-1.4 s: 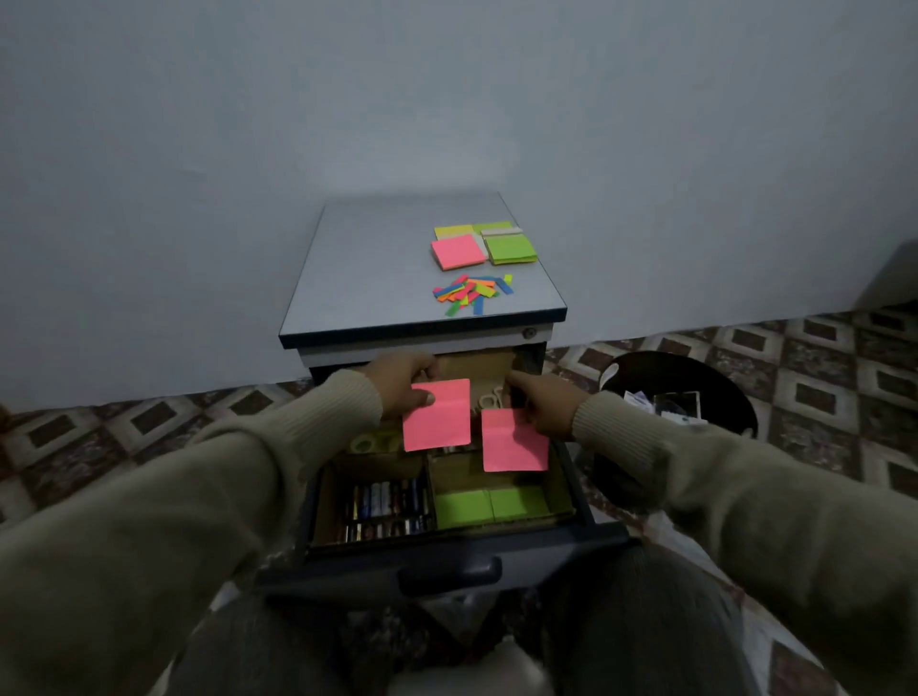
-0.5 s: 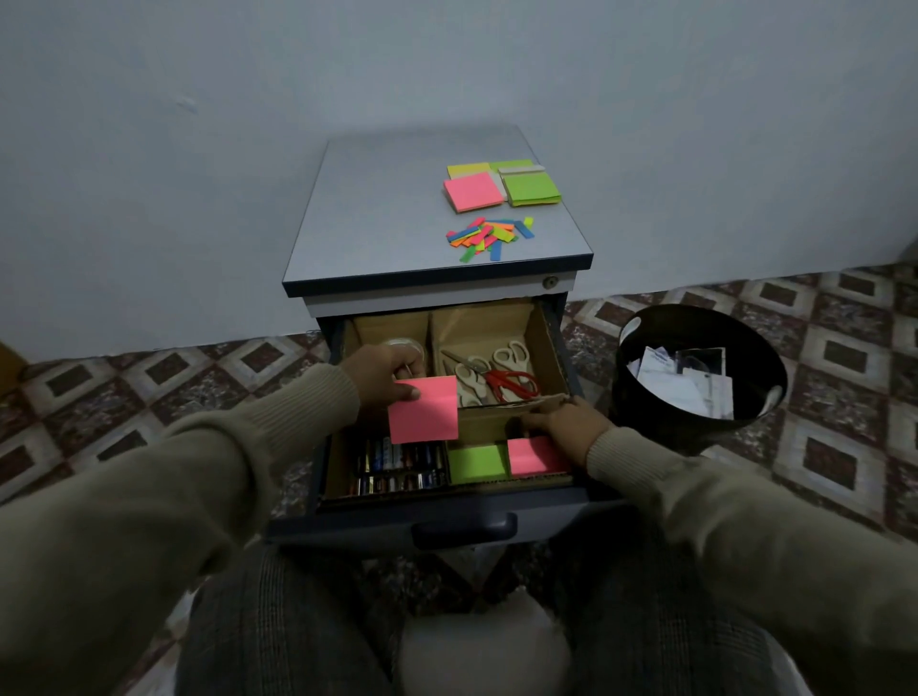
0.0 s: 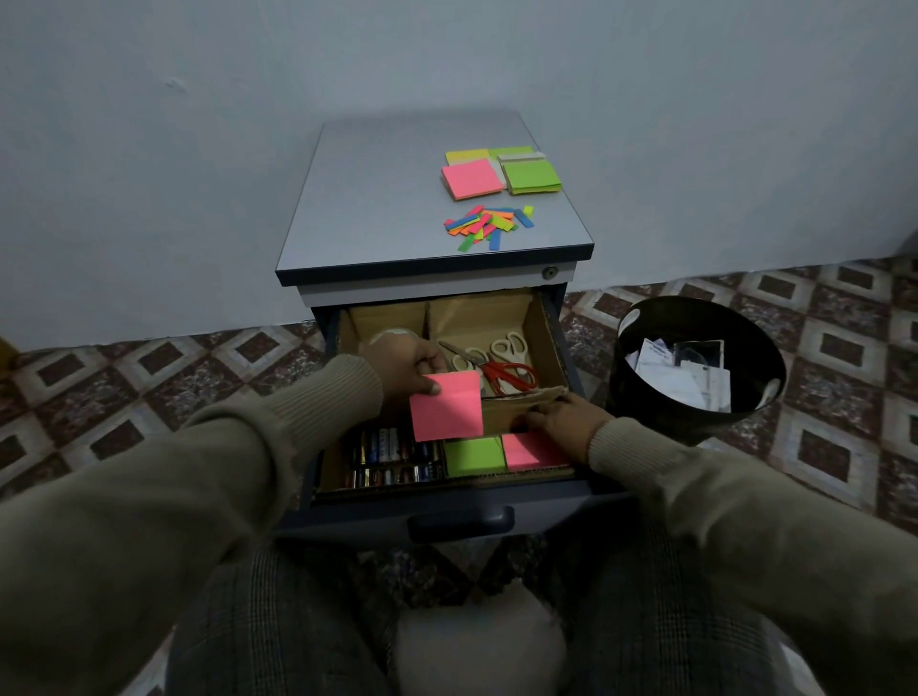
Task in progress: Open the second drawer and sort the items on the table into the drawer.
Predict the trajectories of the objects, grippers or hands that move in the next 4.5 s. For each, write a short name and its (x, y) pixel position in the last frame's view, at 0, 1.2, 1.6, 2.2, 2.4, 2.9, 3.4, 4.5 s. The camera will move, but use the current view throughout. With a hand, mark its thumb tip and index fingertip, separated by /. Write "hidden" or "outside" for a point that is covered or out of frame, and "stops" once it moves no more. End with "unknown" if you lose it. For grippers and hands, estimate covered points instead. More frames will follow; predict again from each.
pink square sticky note pad: (448, 406) (484, 452) (485, 455) (492, 455) (489, 458) (476, 456) stops
left hand: (436, 383)/(439, 368) (461, 417)/(467, 410) (463, 442)/(457, 433) (478, 456)/(473, 444) (481, 449)/(482, 440) (486, 332)/(500, 331) (457, 217)/(469, 217) (475, 190)/(453, 152)
right hand: (539, 424)/(513, 410) (613, 360)/(596, 356) (615, 360)/(597, 356) (612, 369)/(593, 367) (607, 371)/(588, 369) (576, 319)/(561, 311) (550, 187)/(528, 186) (522, 186)/(534, 142)

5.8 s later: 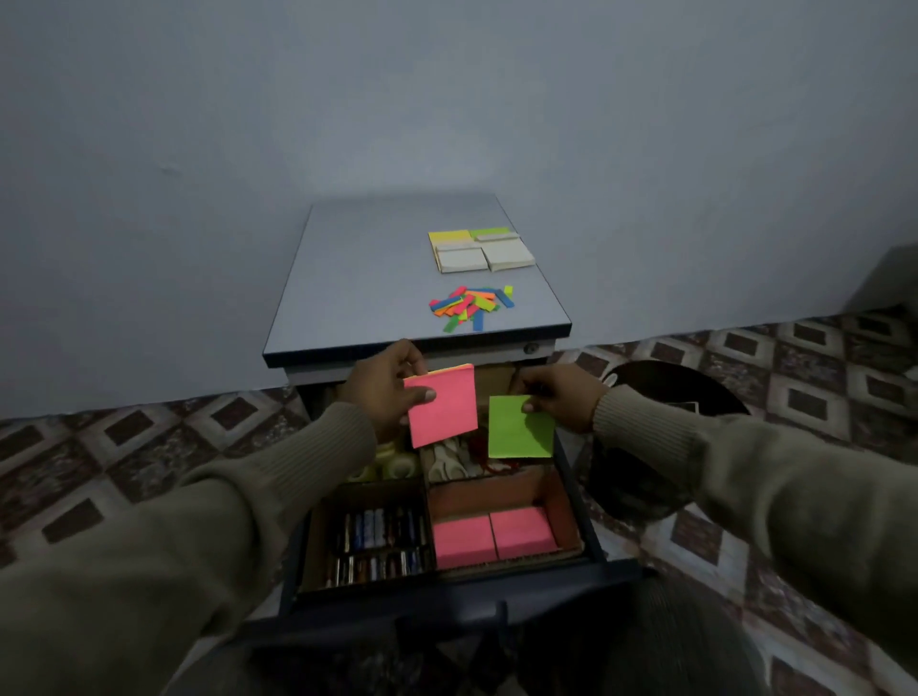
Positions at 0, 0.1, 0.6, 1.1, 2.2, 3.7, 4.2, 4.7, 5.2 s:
pink square sticky note stack: (442, 405) (442, 418) (428, 463) (426, 473) (470, 534) (466, 547) (466, 547) hidden hidden
green square sticky note pad: (521, 428) (523, 448) (526, 526) (524, 532) (524, 535) (524, 535) (524, 535) hidden hidden
left hand: (430, 389)/(423, 375) (429, 408)/(422, 393) (417, 453)/(407, 435) (415, 460)/(408, 444) (459, 506)/(469, 482) (471, 465)/(464, 468) (457, 320)/(449, 316) (454, 248)/(451, 235) (453, 260)/(438, 232)
right hand: (526, 403)/(521, 390) (528, 430)/(522, 417) (541, 484)/(506, 471) (520, 502)/(492, 493) (597, 492)/(570, 469) (577, 434)/(550, 418) (523, 298)/(496, 291) (505, 248)/(497, 234) (498, 263)/(492, 222)

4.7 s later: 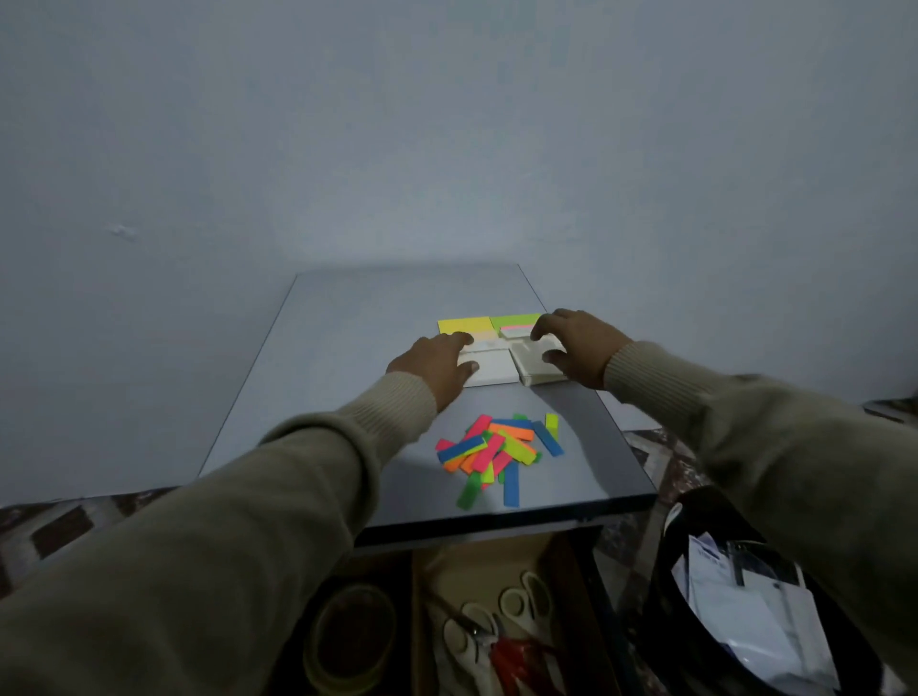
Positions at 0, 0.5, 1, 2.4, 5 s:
small white notepad: (488, 364) (483, 362) (484, 363) (452, 356) outside
long white lined notepad: (538, 357) (536, 356) (537, 356) (580, 349) outside
left hand: (473, 353)/(469, 330) (471, 361)/(451, 320) (479, 378)/(446, 333) (444, 392)/(425, 346) outside
right hand: (544, 352)/(532, 329) (532, 366)/(522, 308) (530, 369)/(525, 308) (625, 323)/(602, 312) outside/(772, 688)

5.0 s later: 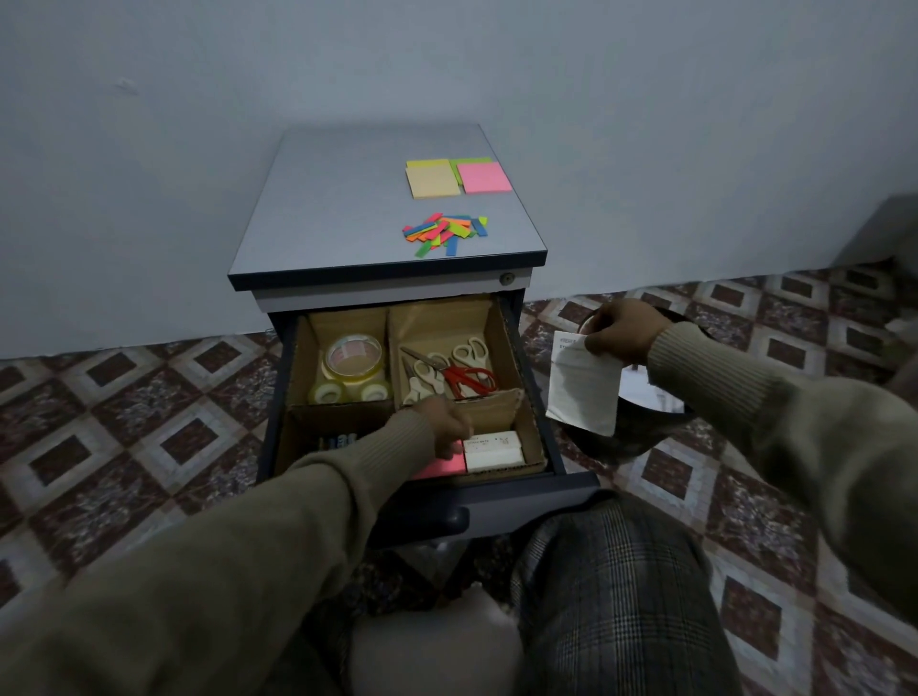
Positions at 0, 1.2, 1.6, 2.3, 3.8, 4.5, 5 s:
long white lined notepad: (584, 383) hidden (439, 454) (429, 456) stops
left hand: (460, 426)/(466, 425) (362, 435)/(365, 390) (362, 438)/(364, 393) (364, 427)/(367, 383) (428, 178)/(415, 156) (427, 201)/(412, 161) (419, 200)/(395, 158)

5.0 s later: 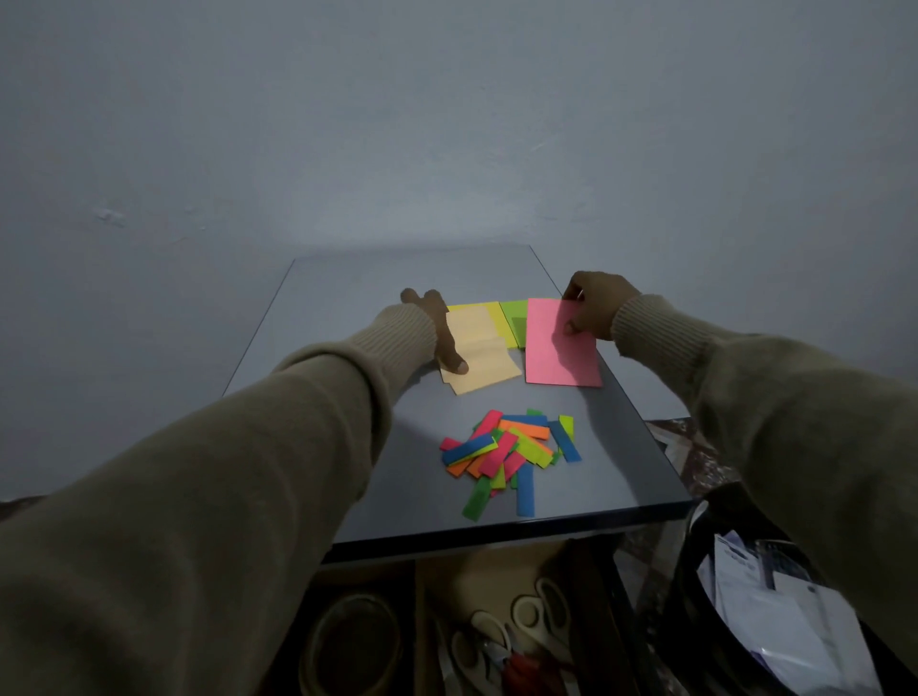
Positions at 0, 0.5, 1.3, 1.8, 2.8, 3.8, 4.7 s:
beige rectangular note pad: (478, 349) (484, 346) (390, 469) outside outside outside outside
light pink rectangular note pad: (561, 343) (577, 325) (619, 437) outside outside outside outside
left hand: (464, 372)/(430, 308) (473, 342)/(446, 306) (380, 447)/(333, 410) outside/(327, 686) outside outside outside
right hand: (569, 328)/(569, 298) (611, 288)/(594, 281) (674, 406)/(660, 371) outside/(694, 602) outside outside outside

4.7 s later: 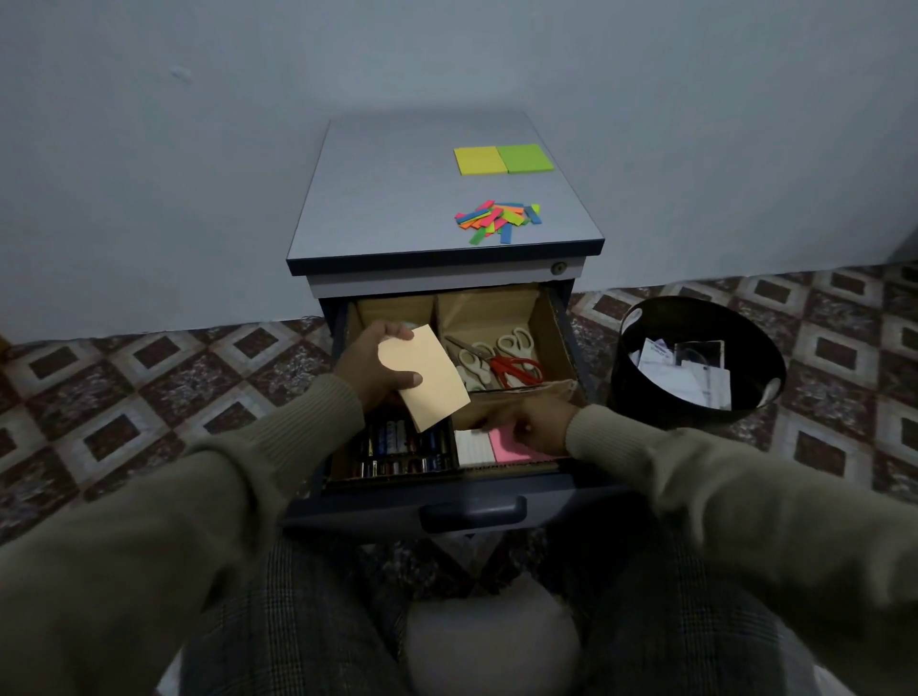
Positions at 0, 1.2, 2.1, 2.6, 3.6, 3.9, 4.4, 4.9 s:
beige rectangular note pad: (426, 376) (497, 435) (496, 442) (497, 434) stops
light pink rectangular note pad: (519, 443) (557, 449) stops
yellow rectangular note pad: (480, 161) (480, 161) (480, 161) (480, 161) (480, 161) (478, 173) (473, 192) (459, 164)
left hand: (418, 378)/(412, 335) (449, 438)/(435, 382) (450, 437)/(440, 385) (456, 261)/(458, 248) (475, 169)/(470, 168) (472, 176)/(459, 165) (468, 198)/(447, 161) (445, 139)/(437, 131)
right hand: (501, 439)/(485, 428) (529, 431)/(528, 419) (542, 426)/(532, 423) (558, 255)/(553, 254) (522, 156)/(529, 153) (518, 166)/(544, 165) (523, 174)/(549, 167) (539, 137)/(557, 134)

